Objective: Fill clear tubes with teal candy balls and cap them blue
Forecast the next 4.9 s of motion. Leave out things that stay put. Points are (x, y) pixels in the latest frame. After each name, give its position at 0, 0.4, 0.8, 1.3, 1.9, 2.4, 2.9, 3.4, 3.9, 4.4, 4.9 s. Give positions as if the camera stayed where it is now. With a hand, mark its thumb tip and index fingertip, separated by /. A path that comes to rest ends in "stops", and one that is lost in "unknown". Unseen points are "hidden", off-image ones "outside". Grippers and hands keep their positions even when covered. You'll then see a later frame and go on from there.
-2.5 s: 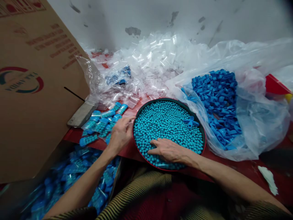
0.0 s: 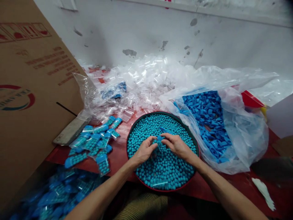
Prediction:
clear tube of teal candy: (155, 147) (156, 147) (157, 148) (157, 147) (158, 150) (158, 149) (159, 148) (159, 153) (113, 135) (120, 131) (120, 131)
clear tube of teal candy: (159, 183) (159, 183) (159, 183) (159, 183) (159, 183) (159, 183) (159, 183) (159, 183) (161, 181) (162, 168) (162, 161)
blue plastic cap: (160, 139) (157, 141) (158, 142) (159, 141) (159, 144) (159, 144) (160, 142) (158, 146) (140, 136) (124, 127) (124, 127)
left hand: (158, 145)/(158, 141) (159, 146)/(158, 136) (159, 146)/(160, 136) (161, 145)/(160, 136) (163, 148)/(161, 140) (163, 148)/(162, 140) (163, 147)/(163, 138) (162, 148)/(162, 142) (114, 135)/(111, 125) (164, 173)/(167, 165) (168, 160)/(167, 157)
right hand: (164, 141)/(160, 137) (163, 144)/(157, 143) (164, 145)/(159, 145) (166, 145)/(160, 140) (165, 147)/(161, 146) (168, 146)/(164, 137) (158, 162)/(161, 137) (155, 159)/(157, 140) (166, 185)/(158, 178) (165, 169)/(163, 169) (174, 157)/(173, 155)

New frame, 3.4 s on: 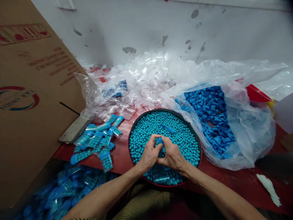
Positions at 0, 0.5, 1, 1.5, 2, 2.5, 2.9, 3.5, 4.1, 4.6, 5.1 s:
clear tube of teal candy: (161, 149) (114, 131) (122, 128) stops
clear tube of teal candy: (163, 178) (162, 175) (163, 164) (163, 157) (164, 151) (162, 148) (159, 148) stops
blue plastic cap: (159, 142) (142, 133) (125, 125) stops
blue plastic cap: (170, 130) (170, 130) (170, 130) (170, 130) (170, 130) (170, 130) (170, 134) (170, 137) (163, 140) (162, 141) (161, 143)
left hand: (163, 144)/(163, 138) (115, 132)/(113, 122) (165, 168)/(168, 161) (169, 156)/(168, 152) (169, 149)/(169, 147) (166, 147)/(167, 143) (163, 145)/(163, 143) (161, 144)/(161, 141) (163, 147)/(164, 139) (163, 146)/(162, 135) (162, 145)/(163, 138)
right hand: (156, 155)/(158, 136) (167, 180)/(159, 172) (167, 164)/(165, 164) (176, 152)/(174, 150) (168, 145)/(164, 145) (173, 133)/(166, 129) (170, 135)/(172, 134) (172, 139)/(169, 137) (167, 143)/(162, 138) (167, 142)/(163, 139) (167, 145)/(163, 147)

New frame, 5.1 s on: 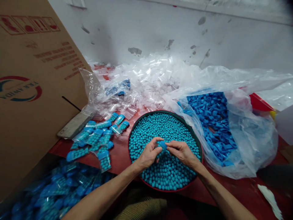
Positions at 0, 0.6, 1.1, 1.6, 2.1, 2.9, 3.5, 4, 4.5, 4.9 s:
clear tube of teal candy: (160, 151) (161, 150) (158, 149) (162, 152) (160, 152) (113, 123) hidden hidden hidden hidden
blue plastic cap: (162, 145) (163, 145) (160, 144) (162, 143) (159, 144) (116, 119) hidden hidden hidden hidden
pile of blue-capped candy tubes: (96, 138) (96, 138) (96, 138) (96, 138) (96, 138) (90, 142) (86, 152) (73, 187) hidden hidden
small bunch of blue-capped candy tubes: hidden hidden hidden hidden hidden hidden (70, 142) (70, 142) (65, 149) (35, 190)
left hand: (164, 148)/(164, 141) (163, 150)/(164, 142) (161, 147)/(161, 139) (165, 149)/(166, 140) (162, 146)/(164, 142) (116, 129)/(120, 124) (104, 141)/(109, 136) (79, 184)/(88, 174) (81, 153)/(79, 143) (44, 190)/(47, 181)
right hand: (168, 148)/(164, 150) (171, 142)/(170, 132) (174, 140)/(172, 134) (158, 163)/(164, 139) (156, 159)/(160, 140) (135, 145)/(128, 138) (113, 141)/(111, 141) (92, 149)/(84, 149) (91, 141)/(87, 136) (56, 190)/(42, 189)

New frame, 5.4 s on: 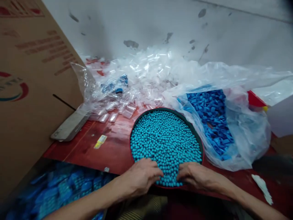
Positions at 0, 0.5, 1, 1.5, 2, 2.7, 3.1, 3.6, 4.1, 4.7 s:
handful of empty clear tubes: hidden hidden hidden hidden hidden hidden hidden (133, 104) (141, 103) (150, 109)
left hand: (153, 173)/(156, 173) (161, 158)/(163, 156) (148, 139)/(148, 130) (187, 168)/(195, 163) (182, 150)/(185, 145) (150, 161)/(154, 141) (148, 128)/(151, 122) (126, 112)/(123, 110) (140, 100)/(140, 99) (147, 106)/(148, 101)
right hand: (179, 172)/(177, 178) (167, 148)/(167, 150) (152, 174)/(147, 168) (200, 136)/(194, 132) (185, 136)/(183, 129) (173, 151)/(171, 133) (166, 122)/(162, 121) (144, 98)/(143, 95) (143, 98)/(141, 97) (154, 112)/(150, 111)

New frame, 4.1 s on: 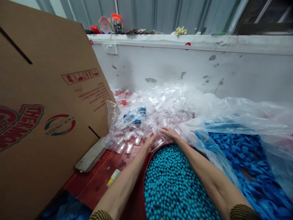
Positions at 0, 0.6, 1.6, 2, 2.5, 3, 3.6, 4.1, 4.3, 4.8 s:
round tray of teal candy balls: (183, 188) (183, 188) (194, 208) stops
handful of empty clear tubes: (158, 136) (168, 147) (170, 157) (170, 159) stops
clear plastic tube: hidden hidden hidden (205, 193) (199, 219) outside outside outside outside outside
clear plastic tube: hidden (176, 160) (188, 175) stops
left hand: (158, 134)/(157, 132) (164, 144)/(166, 137) (175, 155)/(174, 150) (175, 157)/(173, 153) (174, 160)/(173, 154) stops
right hand: (160, 131)/(158, 129) (172, 151)/(168, 148) (214, 175)/(212, 168) (204, 211)/(200, 207) outside outside/(201, 214) outside outside outside (214, 212)/(210, 212)

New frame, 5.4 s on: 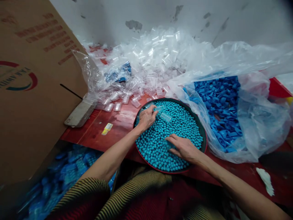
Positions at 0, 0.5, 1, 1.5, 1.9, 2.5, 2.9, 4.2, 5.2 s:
clear plastic tube: (168, 145) (170, 141) (158, 157) (159, 155) stops
clear plastic tube: (166, 118) (166, 118) (166, 118) (166, 118) (168, 116) (178, 139) (179, 146) (173, 159) (173, 159)
clear plastic tube: hidden hidden hidden hidden hidden hidden hidden (177, 114) (180, 140)
left hand: (157, 111)/(157, 108) (157, 111)/(157, 108) (157, 111)/(157, 107) (159, 112)/(160, 110) (158, 112)/(158, 110) (160, 113)/(160, 112) (160, 114)/(160, 112) (175, 118)/(175, 122) (168, 122)/(171, 120)
right hand: (172, 148)/(166, 141) (173, 144)/(167, 137) (165, 159)/(154, 155) (169, 145)/(159, 138) (170, 125)/(166, 119) (179, 143)/(179, 145) (179, 142)/(180, 143) (176, 120)/(176, 110) (182, 138)/(179, 140)

